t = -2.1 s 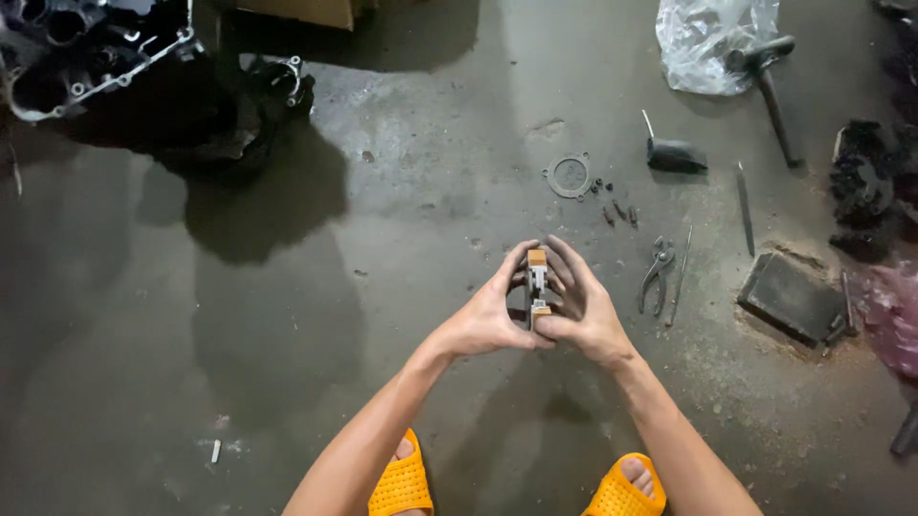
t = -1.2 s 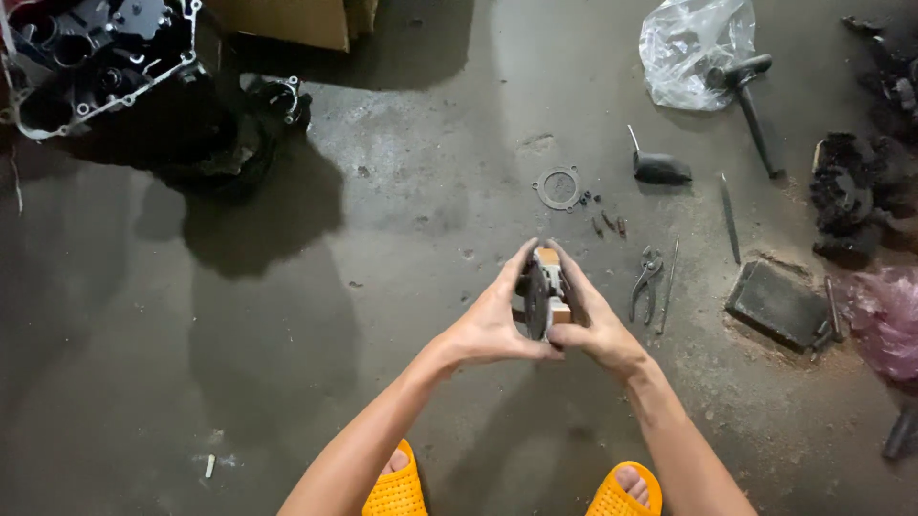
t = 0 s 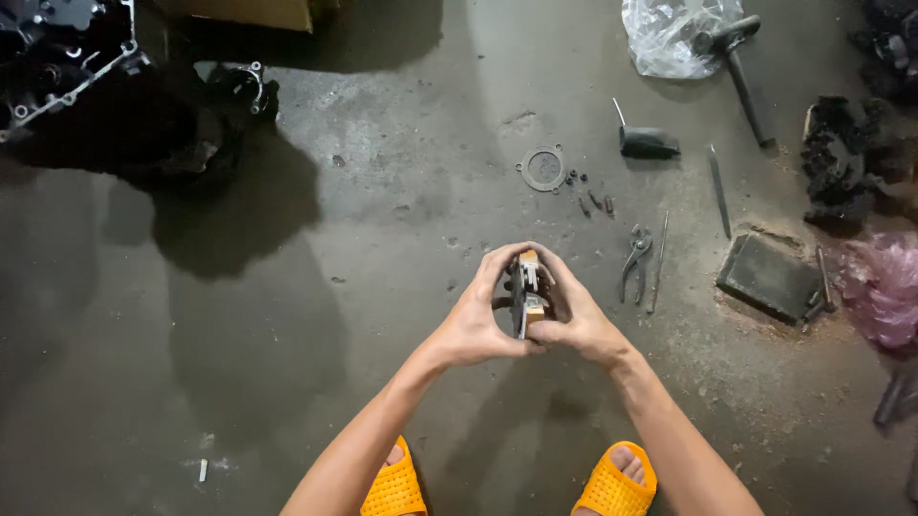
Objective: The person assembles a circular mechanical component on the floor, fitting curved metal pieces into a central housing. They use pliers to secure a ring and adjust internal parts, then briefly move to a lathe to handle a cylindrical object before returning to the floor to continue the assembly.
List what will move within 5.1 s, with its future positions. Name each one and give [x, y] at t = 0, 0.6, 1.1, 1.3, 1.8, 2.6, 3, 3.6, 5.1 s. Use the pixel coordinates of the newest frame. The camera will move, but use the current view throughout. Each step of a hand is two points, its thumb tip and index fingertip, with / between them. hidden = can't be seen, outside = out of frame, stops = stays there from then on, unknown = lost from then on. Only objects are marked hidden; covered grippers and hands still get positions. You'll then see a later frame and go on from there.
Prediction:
round metal clutch assembly: [525, 294] [539, 252] [528, 255] [524, 254] [523, 248] [519, 247] [495, 268] [496, 255] [495, 260]
dark metal pliers: [637, 258] [637, 258] [637, 258] [637, 258] [637, 258] [637, 258] [637, 258] [637, 258] [618, 268]
small dark coil spring: [584, 208] [584, 208] [594, 224] [549, 270] hidden hidden hidden hidden hidden
small dark coil spring: [608, 206] [608, 206] [608, 206] [608, 206] [608, 206] [608, 206] [608, 206] [516, 292] hidden
left hand: [542, 347]/[527, 241] [522, 307]/[497, 247] [513, 293]/[519, 268] [535, 284]/[542, 260] [525, 274]/[521, 271] [520, 269]/[512, 269] [510, 304]/[488, 241] [499, 312]/[508, 287] [498, 304]/[485, 232]
right hand: [529, 337]/[527, 248] [519, 282]/[538, 221] [583, 234]/[588, 228] [551, 279]/[548, 267] [560, 262]/[558, 251] [530, 262]/[549, 236] [558, 247]/[562, 246] [520, 302]/[514, 294] [601, 274]/[626, 268]

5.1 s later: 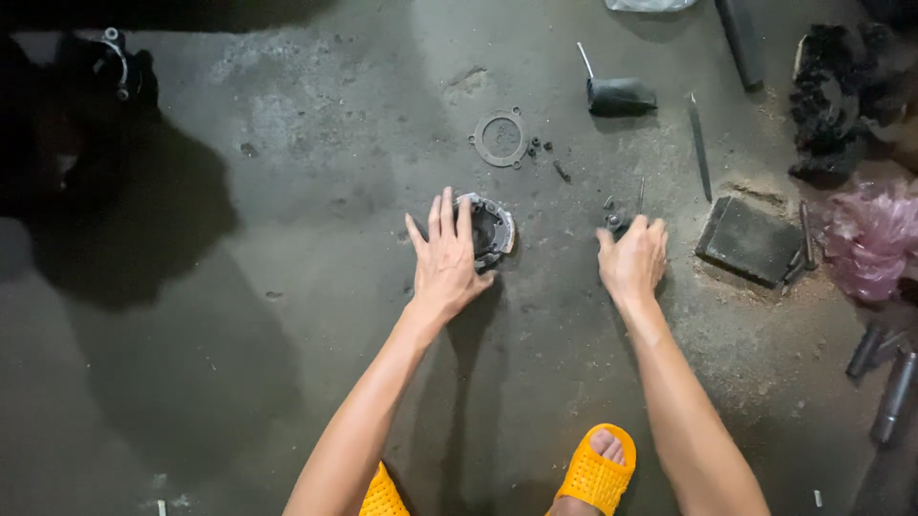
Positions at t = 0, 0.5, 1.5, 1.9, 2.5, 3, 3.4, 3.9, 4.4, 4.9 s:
round metal clutch assembly: [479, 231] [489, 231] [488, 233] [481, 225] [484, 221] [489, 223] [492, 225] [499, 247] [526, 255] [526, 256]
dark metal pliers: [614, 225] [533, 237] [574, 240] [590, 241] stops
thin metal screwdriver rod: [641, 198] [641, 198] [641, 198] [641, 198] [641, 198] [644, 237] [644, 244] [591, 247] [505, 252] [468, 271]
small dark coil spring: [561, 172] [561, 172] [579, 175] [492, 253] hidden hidden hidden hidden hidden hidden
left hand: [488, 277]/[465, 201] [496, 268]/[467, 201] [454, 263]/[466, 200] [490, 265]/[492, 256] [447, 233]/[447, 230] [488, 253]/[484, 249] [483, 247]/[484, 234] [492, 291]/[482, 214] [496, 264]/[476, 228] [509, 265]/[494, 239]
right hand: [599, 233]/[626, 224] [527, 236]/[528, 231] [577, 186]/[589, 172] [499, 260]/[499, 254] [523, 238]/[527, 216] [646, 234]/[664, 233] [646, 238]/[666, 236] [615, 232]/[610, 222] [560, 255]/[566, 256] [536, 278]/[531, 269]

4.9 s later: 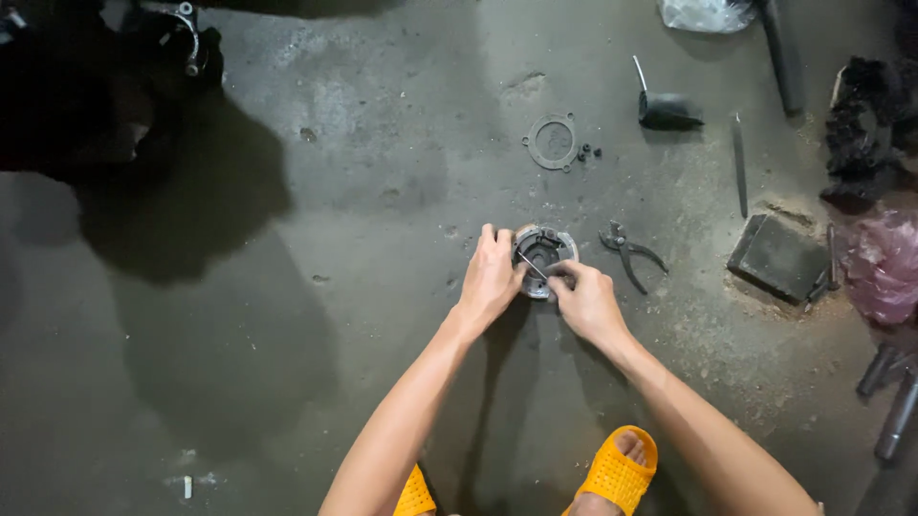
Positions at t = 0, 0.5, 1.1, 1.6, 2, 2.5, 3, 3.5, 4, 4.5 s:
round metal clutch assembly: [542, 261] [542, 259] [539, 273] [549, 276] [545, 266] [546, 266] [542, 263] [535, 283] [540, 264] [544, 267]
thin metal screwdriver rod: [539, 272] [531, 266] [577, 268] [614, 269] [577, 263] [549, 276] [539, 274] [553, 265] [565, 257] [546, 277]
left hand: [524, 270]/[511, 243] [519, 266]/[508, 246] [521, 259]/[511, 254] [530, 316]/[557, 247] [545, 303]/[514, 264] [527, 274]/[515, 240] [523, 269]/[511, 246] [520, 262]/[510, 241] [530, 271]/[516, 237] [527, 271]/[516, 242]
right hand: [552, 284]/[547, 274] [551, 280]/[540, 276] [509, 235]/[511, 232] [628, 274]/[628, 272] [584, 266]/[585, 266] [559, 288]/[553, 283] [553, 287]/[543, 282] [522, 241]/[525, 244] [572, 264]/[574, 262] [555, 292]/[547, 287]

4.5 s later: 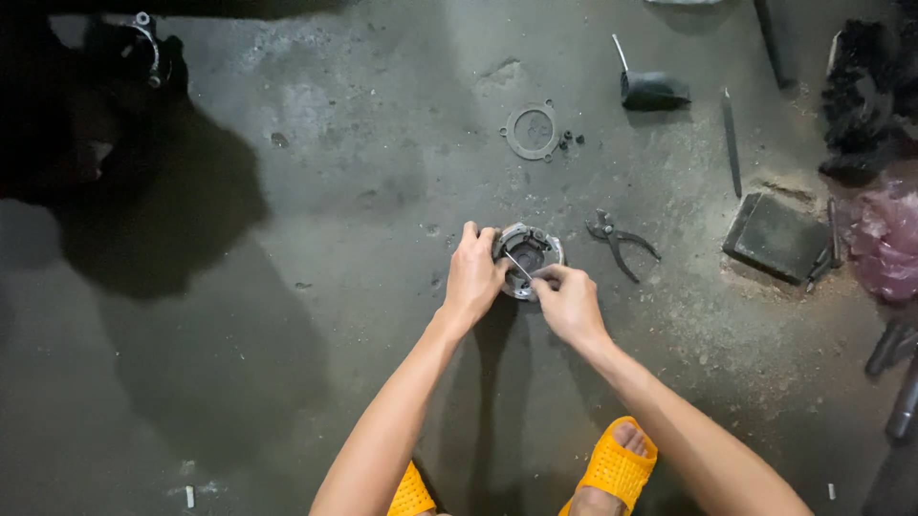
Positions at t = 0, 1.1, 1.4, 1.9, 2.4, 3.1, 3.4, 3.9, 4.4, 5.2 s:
round metal clutch assembly: [528, 261] [521, 291] [518, 266] [526, 260] [542, 266] [550, 271] [540, 276] [552, 279] [521, 252] [496, 265]
dark metal pliers: [617, 238] [617, 238] [617, 238] [617, 238] [617, 238] [617, 238] [617, 238] [617, 238] [647, 239] [696, 300]
thin metal screwdriver rod: [524, 271] hidden hidden [564, 262] [549, 267] [543, 280] [577, 250] [633, 200] [708, 247] [708, 247]
left hand: [511, 265]/[498, 237] [513, 259]/[501, 247] [507, 263]/[491, 248] [537, 282]/[494, 252] [529, 275]/[508, 234] [532, 274]/[518, 254] [534, 268]/[524, 255] [541, 286]/[537, 243] [529, 284]/[528, 215] [436, 234]/[494, 219]
right hand: [540, 286]/[533, 281] [516, 250]/[519, 255] [545, 248]/[550, 250] [583, 267]/[588, 267] [560, 269]/[562, 267] [560, 290]/[552, 287] [555, 269]/[558, 277] [649, 219]/[653, 207] [633, 261]/[648, 236] [679, 287]/[684, 266]

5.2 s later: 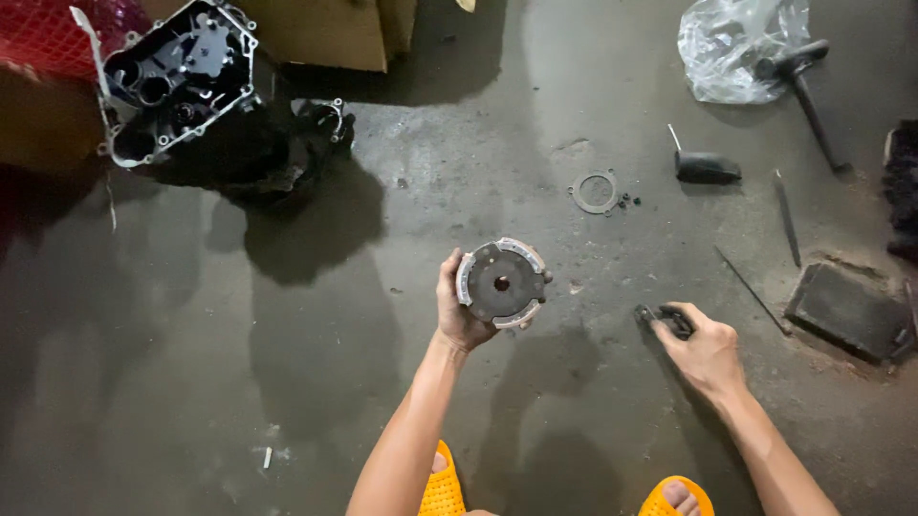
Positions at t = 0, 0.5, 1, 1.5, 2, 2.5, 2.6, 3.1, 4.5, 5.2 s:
round metal clutch assembly: [502, 284] [512, 279] [524, 279] [524, 277] [529, 275] [522, 280] [519, 289] [524, 276] [517, 274] [504, 272]
flat metal ring with three tabs: [595, 192] [595, 192] [595, 192] [595, 192] [595, 192] [595, 192] [595, 192] [595, 192] [595, 192] [589, 221]
dark metal pliers: [666, 320] [630, 316] [592, 285] [564, 285] [561, 270] [551, 281] [551, 288] [566, 277] [605, 285] [605, 285]
left hand: [454, 250]/[504, 244] [534, 293]/[508, 255] [538, 309]/[523, 253] [540, 308]/[518, 252] [536, 315]/[517, 247] [536, 311]/[510, 252] [534, 311]/[510, 255] [518, 313]/[517, 251] [530, 311]/[500, 251] [517, 297]/[485, 255]
right hand: [659, 328]/[664, 310] [618, 310]/[619, 307] [594, 280]/[581, 281] [564, 282]/[553, 280] [575, 263]/[565, 262] [555, 275]/[546, 273] [554, 276]/[545, 277] [568, 271]/[561, 268] [573, 194]/[588, 190] [605, 238]/[620, 222]

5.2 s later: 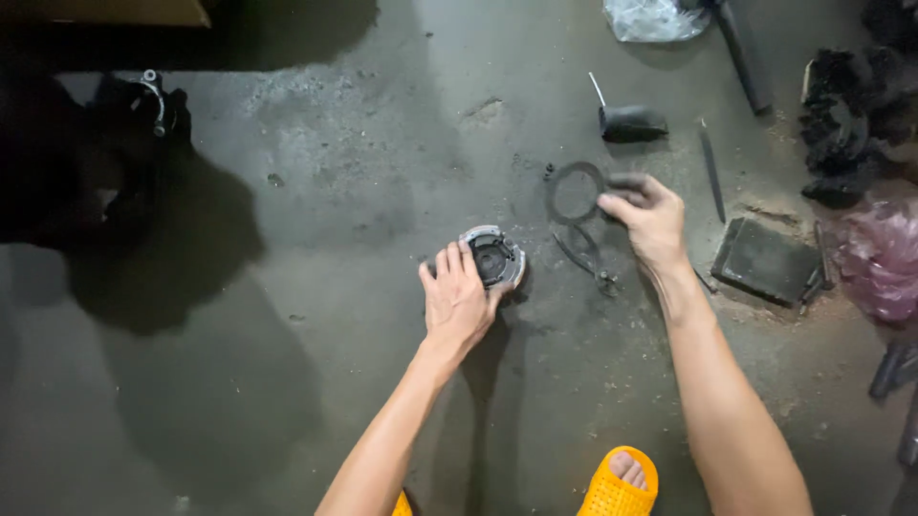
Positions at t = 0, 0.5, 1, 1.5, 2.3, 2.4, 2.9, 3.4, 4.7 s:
round metal clutch assembly: [491, 259] [520, 258] [518, 265] [512, 292] [501, 304] stops
flat metal ring with three tabs: [575, 192] [523, 272] [518, 274] [504, 302] stops
dark metal pliers: [588, 262] [588, 262] [588, 262] [618, 279] [619, 320] [635, 323] [564, 296] [485, 297] [578, 303]
left hand: [508, 285]/[465, 244] [475, 255]/[477, 242] [481, 265]/[482, 259] [473, 265]/[471, 261] [505, 218]/[507, 205] [512, 222]/[508, 209] [469, 253]/[463, 249] [484, 258]/[477, 252] [441, 295]/[440, 274]
right hand: [598, 203]/[612, 182] [546, 272]/[558, 254] [546, 269]/[553, 258] [602, 291]/[619, 273] [597, 341]/[616, 327] [612, 328]/[632, 314] [559, 287]/[557, 307] [507, 278]/[522, 306] [585, 300]/[581, 316]

